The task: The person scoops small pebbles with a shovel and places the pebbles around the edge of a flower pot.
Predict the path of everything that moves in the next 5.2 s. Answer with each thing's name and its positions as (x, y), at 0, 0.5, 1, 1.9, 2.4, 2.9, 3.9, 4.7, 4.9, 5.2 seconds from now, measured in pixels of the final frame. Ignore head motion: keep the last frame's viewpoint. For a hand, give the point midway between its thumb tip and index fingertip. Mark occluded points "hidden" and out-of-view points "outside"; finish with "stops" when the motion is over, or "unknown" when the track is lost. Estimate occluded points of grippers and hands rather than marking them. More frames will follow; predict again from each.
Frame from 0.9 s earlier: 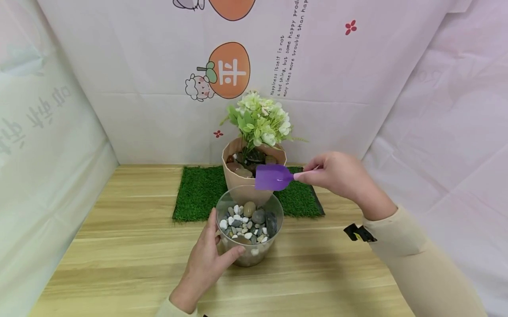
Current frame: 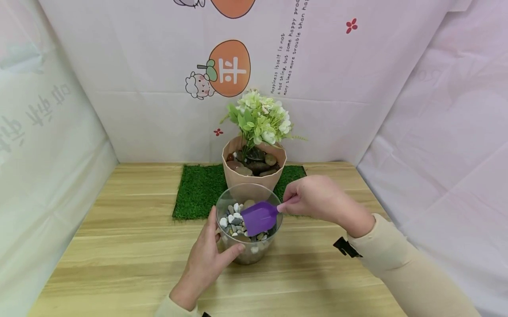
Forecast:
purple shovel with pink handle: (260, 217) (259, 224) (257, 226) (250, 225) (245, 225) (243, 222) (242, 215) (251, 202) (254, 196) (260, 186)
flat oval brown pebble: (242, 239) (242, 239) (242, 239) (235, 236) (234, 236) (232, 234) (229, 225) (238, 209) (241, 203) (248, 191)
right hand: (288, 210) (285, 215) (283, 216) (275, 212) (269, 214) (269, 213) (271, 209) (280, 199) (284, 194) (291, 186)

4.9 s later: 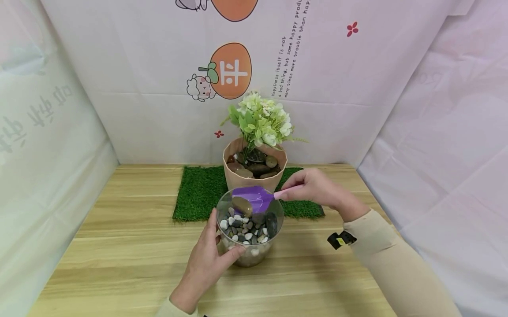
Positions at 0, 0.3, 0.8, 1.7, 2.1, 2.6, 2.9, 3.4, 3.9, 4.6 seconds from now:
purple shovel with pink handle: (255, 198) (261, 188) (277, 172) (290, 164) (292, 163) (293, 163) (291, 163) (291, 164) (286, 166) (276, 183)
flat oval brown pebble: (242, 205) (248, 193) (265, 173) (274, 163) (275, 163) (275, 164) (263, 173) stops
right hand: (285, 197) (292, 189) (306, 176) (316, 170) (319, 169) (319, 169) (319, 168) (319, 169) (315, 171) (308, 183)

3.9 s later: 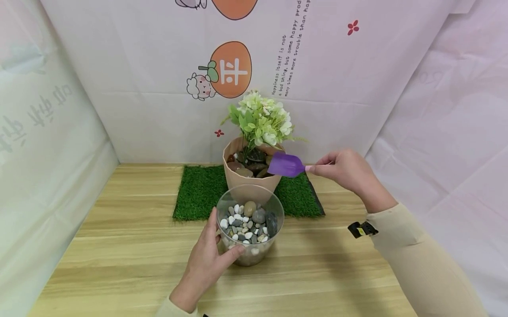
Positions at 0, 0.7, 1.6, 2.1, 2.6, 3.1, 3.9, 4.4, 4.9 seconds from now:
purple shovel with pink handle: (287, 166) (276, 183) (272, 195) (267, 198) (270, 200) (273, 202) (265, 204) (267, 208) (270, 209)
large oblong dark gray pebble: (272, 224) (272, 224) (272, 224) (272, 224) (272, 224) (269, 224) (264, 224) (261, 226) (258, 228)
right hand: (315, 171) (308, 183) (303, 187) (287, 192) (282, 198) (285, 195) (283, 193) (284, 194) (294, 195)

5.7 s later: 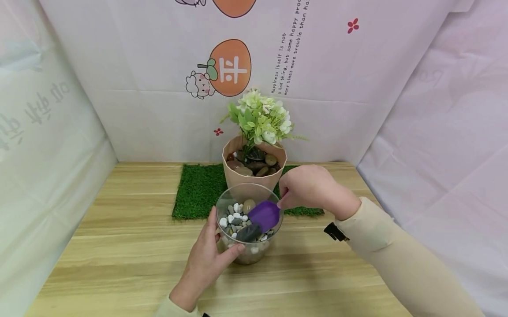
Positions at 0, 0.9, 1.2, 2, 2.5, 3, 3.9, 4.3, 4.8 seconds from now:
purple shovel with pink handle: (264, 216) (253, 225) (250, 225) (246, 221) (244, 220) (244, 216) (252, 197) (257, 186) (261, 174)
large oblong dark gray pebble: (249, 232) (238, 229) (235, 228) (232, 224) (232, 223) (233, 217) (240, 193) (247, 178) (253, 165)
right hand: (289, 207) (277, 214) (274, 214) (272, 210) (269, 212) (273, 210) (281, 204) (283, 195) (282, 184)

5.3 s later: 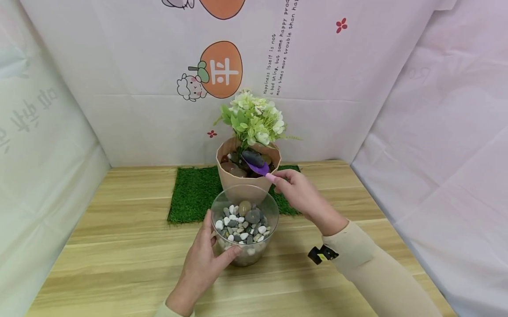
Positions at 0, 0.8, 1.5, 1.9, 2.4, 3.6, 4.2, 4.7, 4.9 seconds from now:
purple shovel with pink handle: (258, 166) (260, 161) (264, 159) (264, 159) (266, 158) (255, 172) (256, 207) (261, 218) (263, 219)
large oblong dark gray pebble: (253, 158) (262, 158) (270, 162) stops
right hand: (274, 175) (278, 173) (284, 173) (283, 175) (285, 174) (280, 188) (280, 215) (284, 221) (289, 223)

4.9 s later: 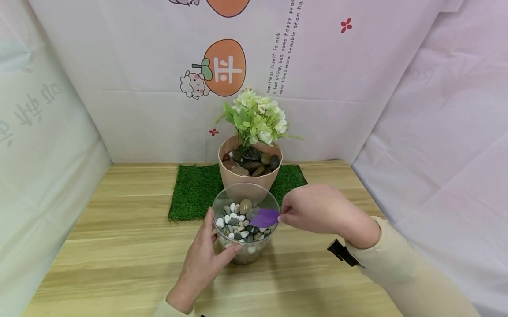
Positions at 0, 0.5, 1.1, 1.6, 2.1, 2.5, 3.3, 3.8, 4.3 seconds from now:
purple shovel with pink handle: (264, 217) (264, 220) (262, 218) (259, 210) (251, 207) (244, 207) (239, 207) (240, 203) (242, 192)
round gray pebble: (252, 214) (252, 214) (253, 211) (247, 201) (240, 201) (233, 202) (230, 201) (229, 195) (233, 183)
right hand: (290, 222) (291, 212) (289, 217) (279, 217) (273, 214) (267, 216) (260, 217) (263, 215) (267, 204)

